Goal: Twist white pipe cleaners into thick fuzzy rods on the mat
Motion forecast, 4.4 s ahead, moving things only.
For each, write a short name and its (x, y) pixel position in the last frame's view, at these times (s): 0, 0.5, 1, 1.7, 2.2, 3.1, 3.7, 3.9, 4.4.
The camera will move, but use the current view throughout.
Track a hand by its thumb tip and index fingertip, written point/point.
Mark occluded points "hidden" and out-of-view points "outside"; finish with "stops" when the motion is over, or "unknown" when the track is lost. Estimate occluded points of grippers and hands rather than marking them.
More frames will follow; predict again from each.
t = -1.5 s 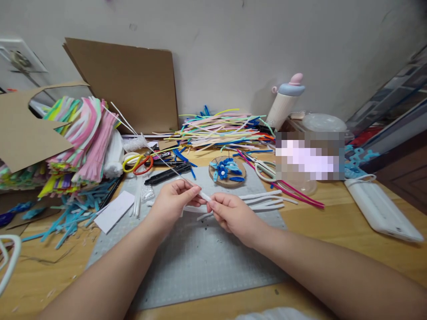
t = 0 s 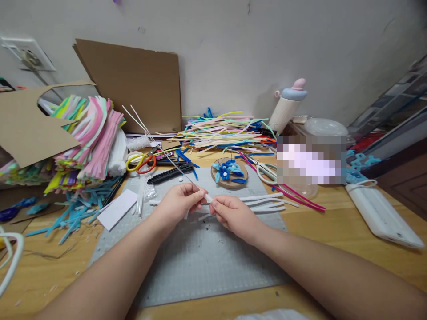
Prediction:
thin wire stems wrapped with white pipe cleaner: (188, 180) (189, 180) (188, 189) (190, 182) (191, 182) (196, 180) (197, 178) (202, 175) (192, 184)
left hand: (210, 191)/(205, 198) (210, 194)/(205, 196) (212, 200)/(209, 205) (209, 193)/(208, 197) (208, 193)/(202, 200) (208, 193)/(203, 198) (211, 195)/(208, 200) (204, 188)/(210, 197) (210, 202)/(206, 198)
right hand: (210, 201)/(212, 214) (210, 201)/(210, 212) (213, 205)/(215, 213) (212, 202)/(214, 209) (209, 204)/(208, 213) (209, 200)/(210, 208) (212, 195)/(211, 205) (213, 196)/(212, 205) (209, 202)/(209, 212)

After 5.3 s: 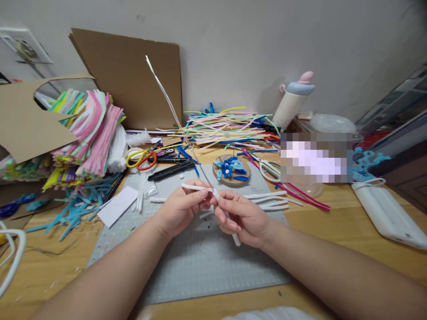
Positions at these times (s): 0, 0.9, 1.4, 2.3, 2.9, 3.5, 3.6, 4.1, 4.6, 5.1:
thin wire stems wrapped with white pipe cleaner: (202, 172) (203, 174) (205, 176) (205, 176) (193, 193) (200, 183) (208, 176) (209, 180) (200, 183) (202, 181)
left hand: (210, 192)/(210, 192) (213, 196)/(210, 197) (214, 197)/(212, 195) (214, 198)/(212, 200) (215, 209)/(211, 202) (211, 200)/(211, 194) (209, 194)/(213, 187) (210, 193)/(210, 192) (217, 198)/(205, 196) (212, 195)/(208, 197)
right hand: (217, 199)/(214, 204) (215, 198)/(214, 202) (216, 195)/(215, 201) (218, 195)/(219, 199) (209, 208)/(211, 212) (214, 208)/(211, 208) (217, 201)/(215, 200) (216, 198)/(215, 198) (211, 201)/(213, 204) (215, 201)/(213, 201)

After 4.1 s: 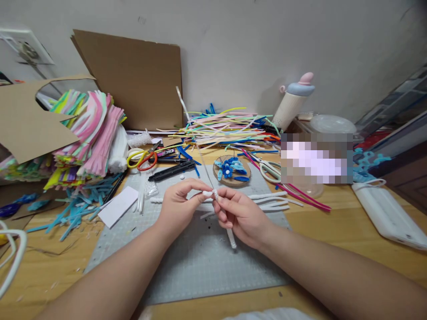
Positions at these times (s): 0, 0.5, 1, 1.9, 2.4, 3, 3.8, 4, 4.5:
thin wire stems wrapped with white pipe cleaner: (209, 180) (201, 183) (203, 181) (207, 181) (209, 185) (208, 185) (203, 187) (209, 184) (204, 186)
left hand: (211, 194)/(211, 193) (218, 199)/(206, 196) (213, 196)/(209, 197) (209, 194)/(211, 187) (210, 191)/(207, 182) (210, 191)/(203, 187) (211, 191)/(205, 190) (211, 192)/(207, 190) (210, 191)/(203, 185)

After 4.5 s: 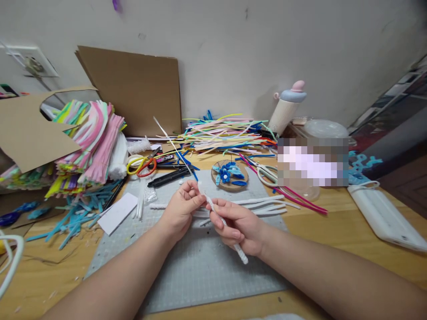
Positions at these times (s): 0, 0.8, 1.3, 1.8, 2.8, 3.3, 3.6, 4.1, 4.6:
thin wire stems wrapped with white pipe cleaner: (202, 191) (187, 202) (211, 188) (202, 191) (194, 200) (201, 194) (206, 190) (208, 192) (204, 196)
left hand: (208, 197)/(201, 191) (209, 212)/(210, 205) (205, 195)/(208, 188) (210, 199)/(201, 197) (213, 202)/(216, 205) (203, 195)/(203, 197) (205, 193)/(204, 196) (207, 194)/(205, 193) (211, 196)/(209, 198)
right hand: (213, 208)/(211, 208) (205, 219)/(206, 222) (218, 201)/(216, 201) (213, 205)/(213, 206) (209, 219)/(208, 221) (213, 212)/(209, 213) (215, 203)/(214, 204) (215, 206)/(214, 205) (212, 207)/(210, 205)

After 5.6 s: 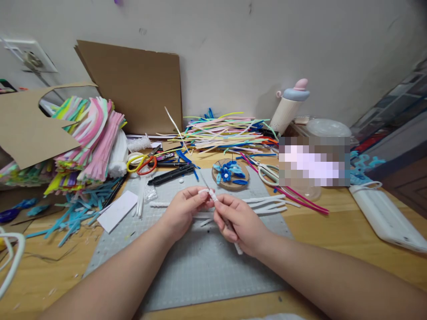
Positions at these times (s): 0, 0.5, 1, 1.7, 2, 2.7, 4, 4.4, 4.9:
thin wire stems wrapped with white pipe cleaner: (208, 188) (203, 192) (197, 196) (198, 195) (195, 199) (203, 189) (213, 247) (169, 216) (182, 204)
left hand: (210, 193)/(212, 196) (209, 197)/(205, 203) (206, 203)/(205, 207) (213, 197)/(213, 199) (209, 201)/(207, 203) (201, 192)/(201, 192) (217, 259)/(214, 262) (169, 225)/(170, 221) (183, 208)/(184, 206)
right hand: (215, 200)/(213, 208) (217, 209)/(214, 216) (216, 216)/(215, 223) (213, 215)/(212, 224) (208, 216)/(209, 226) (215, 203)/(211, 212) (234, 226)/(224, 225) (215, 209)/(215, 208) (206, 216)/(206, 217)

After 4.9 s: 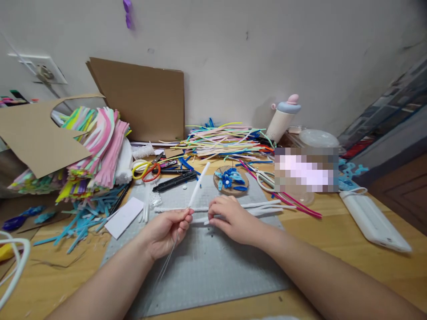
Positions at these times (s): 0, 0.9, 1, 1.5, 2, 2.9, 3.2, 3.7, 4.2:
thin wire stems wrapped with white pipe cleaner: (188, 210) (195, 215) (197, 217) (205, 224) (205, 226) (205, 226) (204, 227) (205, 237) (223, 281)
white pipe cleaner: (244, 213) (241, 207) (241, 207) (243, 209) (243, 212) (243, 213) (243, 214) (242, 211) (227, 233)
left hand: (189, 214)/(191, 212) (197, 218)/(198, 220) (199, 221)/(199, 222) (210, 229)/(207, 237) (209, 228)/(208, 238) (211, 227)/(209, 239) (211, 228)/(208, 239) (205, 242)/(202, 248) (229, 288)/(219, 292)
right hand: (211, 221)/(211, 222) (220, 210)/(210, 208) (222, 212)/(209, 210) (218, 222)/(210, 223) (213, 225)/(211, 226) (212, 226)/(215, 229) (210, 226)/(215, 230) (219, 219)/(218, 221) (229, 242)/(229, 243)

